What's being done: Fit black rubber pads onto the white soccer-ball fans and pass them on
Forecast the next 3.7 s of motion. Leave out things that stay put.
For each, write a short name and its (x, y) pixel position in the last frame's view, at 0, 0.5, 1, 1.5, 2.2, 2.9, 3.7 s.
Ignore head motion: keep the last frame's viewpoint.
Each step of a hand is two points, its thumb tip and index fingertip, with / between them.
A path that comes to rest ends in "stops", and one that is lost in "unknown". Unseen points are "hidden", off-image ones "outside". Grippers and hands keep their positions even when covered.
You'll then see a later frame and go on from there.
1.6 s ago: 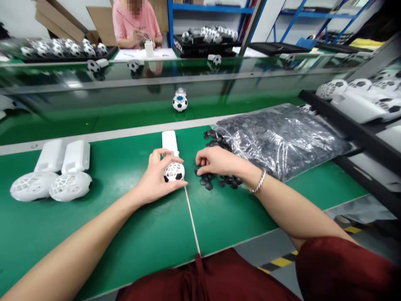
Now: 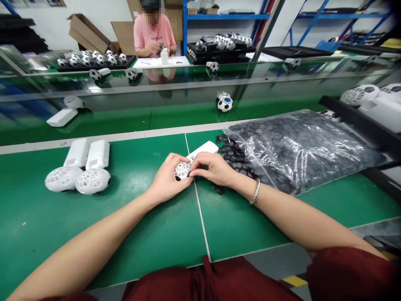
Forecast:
white soccer-ball fan: (191, 164) (180, 129) (186, 102) stops
white soccer-ball fan: (66, 112) (66, 112) (66, 112) (109, 101) (179, 170) (180, 167) (183, 170)
black rubber pad: hidden hidden hidden hidden (200, 158) (190, 172) (189, 176)
left hand: (190, 176)/(190, 164) (179, 145)/(179, 132) (119, 99)/(115, 96) (109, 106)/(101, 115) (172, 185)/(168, 154) (193, 175)/(187, 151) (186, 176)/(189, 155)
right hand: (189, 174)/(192, 172) (200, 164)/(200, 158) (219, 153)/(215, 155) (217, 154)/(215, 155) (202, 158)/(199, 157) (190, 172)/(188, 172) (220, 154)/(219, 156)

